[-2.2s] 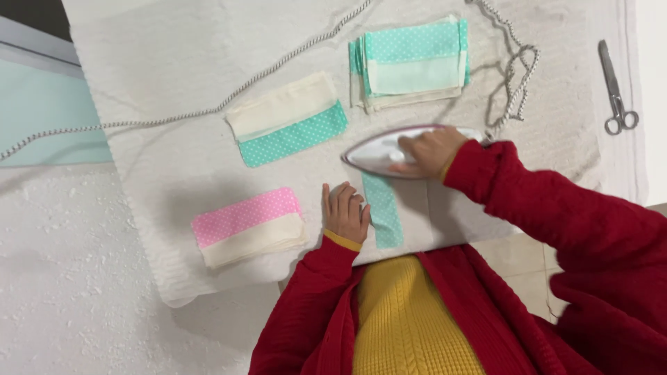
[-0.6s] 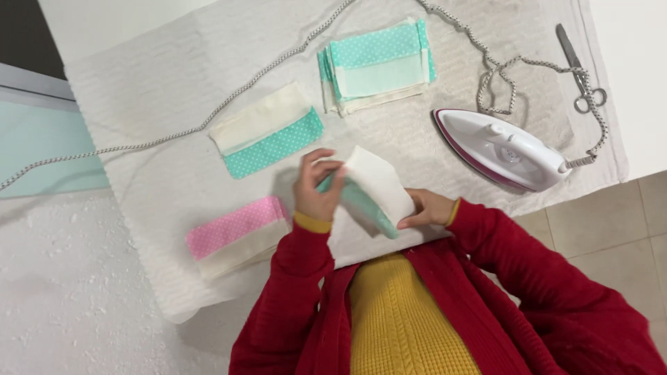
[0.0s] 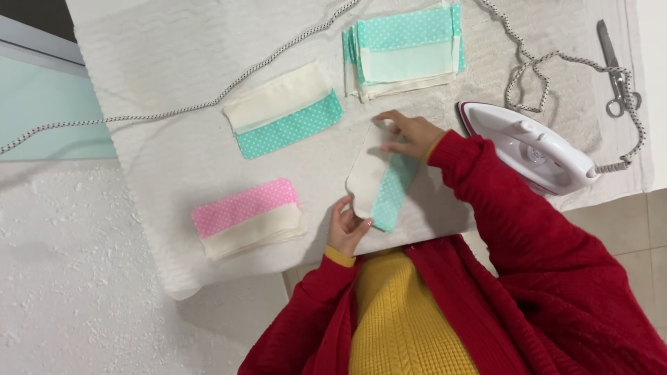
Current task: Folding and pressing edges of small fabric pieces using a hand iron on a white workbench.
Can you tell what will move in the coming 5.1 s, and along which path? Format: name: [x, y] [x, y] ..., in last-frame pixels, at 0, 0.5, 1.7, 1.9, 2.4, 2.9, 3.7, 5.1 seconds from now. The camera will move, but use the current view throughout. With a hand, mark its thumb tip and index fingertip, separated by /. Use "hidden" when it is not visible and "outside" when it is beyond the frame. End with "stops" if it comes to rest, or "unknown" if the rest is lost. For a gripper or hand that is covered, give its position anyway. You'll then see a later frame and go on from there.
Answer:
white and maroon corded iron: [526, 148] [526, 148] [526, 148] [526, 148] [526, 148] [526, 148] [526, 148] [492, 155]
cream and mint polka-dot fabric piece: [381, 179] [395, 182] [386, 190] stops
left hand: [369, 222]/[350, 196] [390, 232]/[388, 219] [365, 158]/[356, 146] [365, 156]/[363, 148] [363, 159]/[366, 153] [368, 175]/[374, 156] [373, 175]/[377, 155] [399, 173]/[398, 145]
right hand: [384, 149]/[376, 122] [400, 153]/[389, 116] [381, 156]/[377, 131] [377, 157]/[379, 143] [387, 154]/[385, 148] [386, 154]/[383, 148] [408, 155]/[400, 146] [480, 162]/[503, 150]

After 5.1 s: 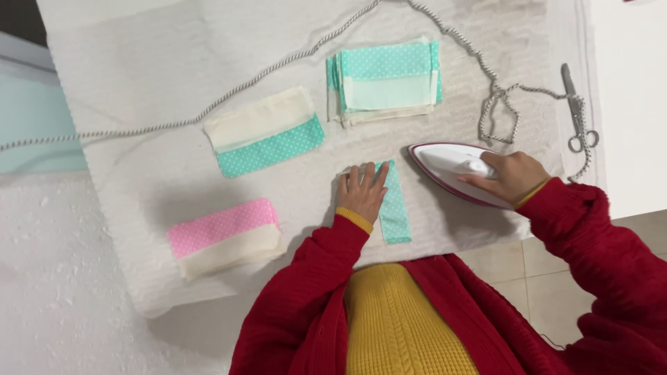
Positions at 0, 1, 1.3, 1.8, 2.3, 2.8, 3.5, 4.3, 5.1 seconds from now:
white and maroon corded iron: [474, 175] [423, 164] [411, 160] [391, 158] [385, 159] [401, 161] [409, 162] [425, 147] [399, 151]
left hand: [385, 189]/[384, 162] [351, 196]/[352, 184] [343, 195]/[344, 186] [311, 208]/[318, 200] [309, 208]/[318, 204] [323, 202]/[330, 185] [333, 194]/[329, 176] [356, 191]/[368, 170] [341, 198]/[347, 185]
right hand: [462, 181]/[484, 169] [407, 181]/[424, 158] [395, 180]/[416, 163] [371, 181]/[393, 160] [363, 179]/[385, 159] [378, 180]/[400, 161] [392, 176]/[409, 155] [409, 163]/[433, 148] [381, 172]/[402, 152]

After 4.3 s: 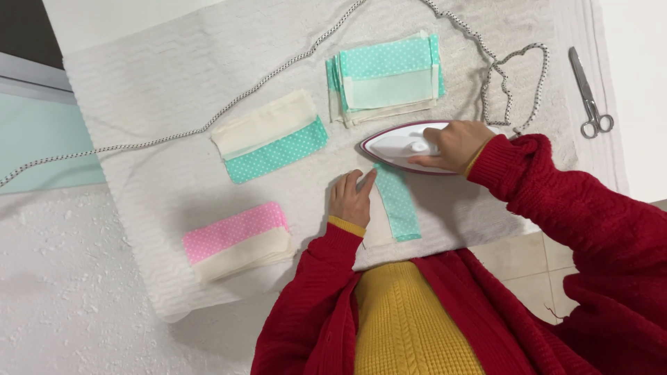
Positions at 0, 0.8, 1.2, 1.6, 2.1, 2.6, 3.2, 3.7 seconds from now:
white and maroon corded iron: [428, 147] [402, 152] [398, 162] [401, 158] [436, 164] [435, 153] [422, 150] [415, 150]
left hand: [361, 193]/[372, 172] [346, 200]/[352, 188] [328, 196]/[322, 186] [328, 197]/[323, 186] [338, 200]/[346, 180] [362, 191]/[363, 171] [361, 196]/[371, 174] [357, 199]/[363, 182]
right hand: [412, 163]/[437, 147] [385, 174]/[405, 152] [378, 183]/[400, 163] [379, 177]/[403, 159] [417, 177]/[440, 163] [416, 168]/[438, 150] [401, 173]/[423, 150] [396, 174]/[417, 150]

